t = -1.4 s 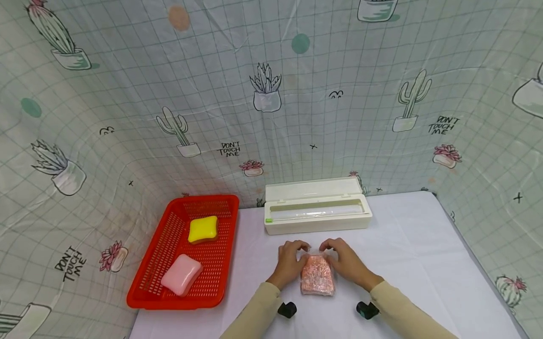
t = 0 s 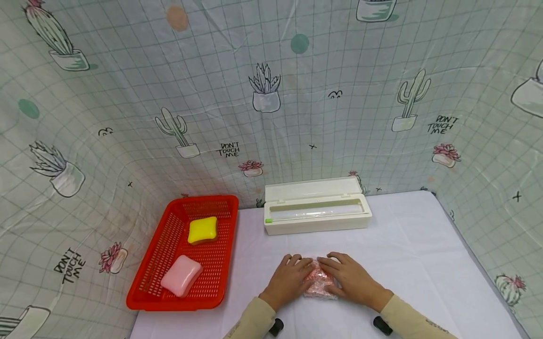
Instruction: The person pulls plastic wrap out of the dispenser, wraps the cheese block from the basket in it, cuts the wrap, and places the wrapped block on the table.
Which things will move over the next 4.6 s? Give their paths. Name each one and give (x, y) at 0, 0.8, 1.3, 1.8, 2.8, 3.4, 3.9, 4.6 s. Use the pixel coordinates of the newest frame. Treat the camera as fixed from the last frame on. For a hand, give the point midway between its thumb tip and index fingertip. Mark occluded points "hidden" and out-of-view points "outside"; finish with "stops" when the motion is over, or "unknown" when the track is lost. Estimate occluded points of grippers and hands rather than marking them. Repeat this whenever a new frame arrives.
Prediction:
pink cheese block in plastic wrap: (319, 281) (319, 282) (321, 282) (319, 279) (318, 277) (317, 271) (318, 272) (363, 263)
left hand: (316, 271) (316, 271) (317, 275) (321, 286) (304, 262) (312, 271) (312, 272) (352, 263)
right hand: (323, 273) (322, 274) (323, 269) (328, 261) (329, 256) (327, 270) (328, 270) (370, 261)

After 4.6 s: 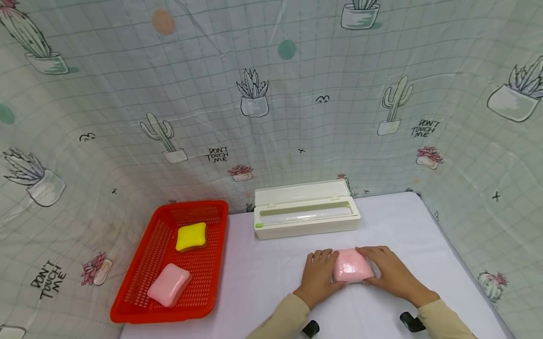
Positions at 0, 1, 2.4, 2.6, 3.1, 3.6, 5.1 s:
pink cheese block in plastic wrap: (352, 266) (396, 257) (403, 259) stops
left hand: (342, 265) (386, 261) (310, 239) (287, 230) (273, 230) (272, 223) (270, 222)
right hand: (359, 262) (406, 259) (380, 247) (366, 244) (349, 231) (343, 219) (342, 212)

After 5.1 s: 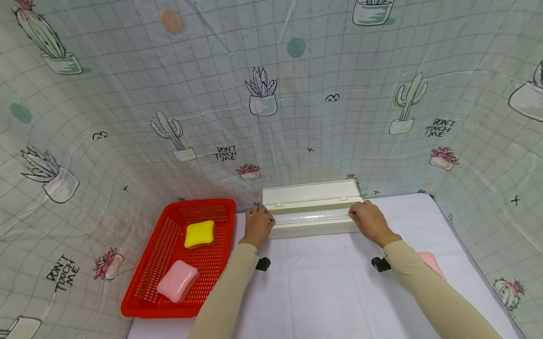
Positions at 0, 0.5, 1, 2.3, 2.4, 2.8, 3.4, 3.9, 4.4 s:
clear plastic wrap sheet: (312, 218) (314, 217) (313, 216) (312, 210) (312, 209) (312, 205) (311, 199) (310, 194) (310, 189)
left hand: (277, 222) (278, 219) (277, 214) (268, 206) (267, 205) (264, 199) (260, 189) (256, 180) (254, 170)
right hand: (351, 214) (352, 208) (354, 211) (358, 197) (358, 195) (361, 188) (363, 176) (366, 165) (368, 154)

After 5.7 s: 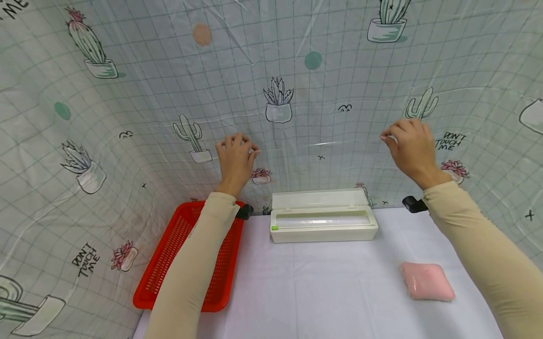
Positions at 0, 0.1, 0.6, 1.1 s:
left hand: (260, 150) (260, 149) (259, 140) (257, 137)
right hand: (385, 136) (385, 134) (387, 124) (389, 121)

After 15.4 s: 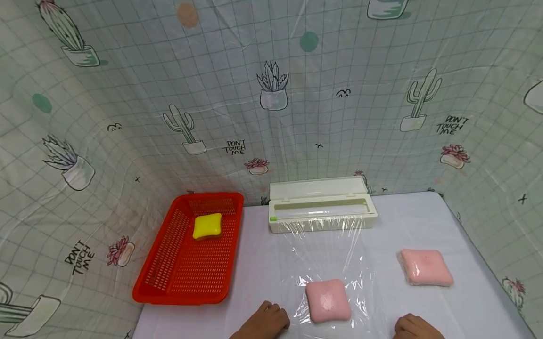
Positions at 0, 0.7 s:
left hand: (292, 335) (285, 298)
right hand: outside (382, 300)

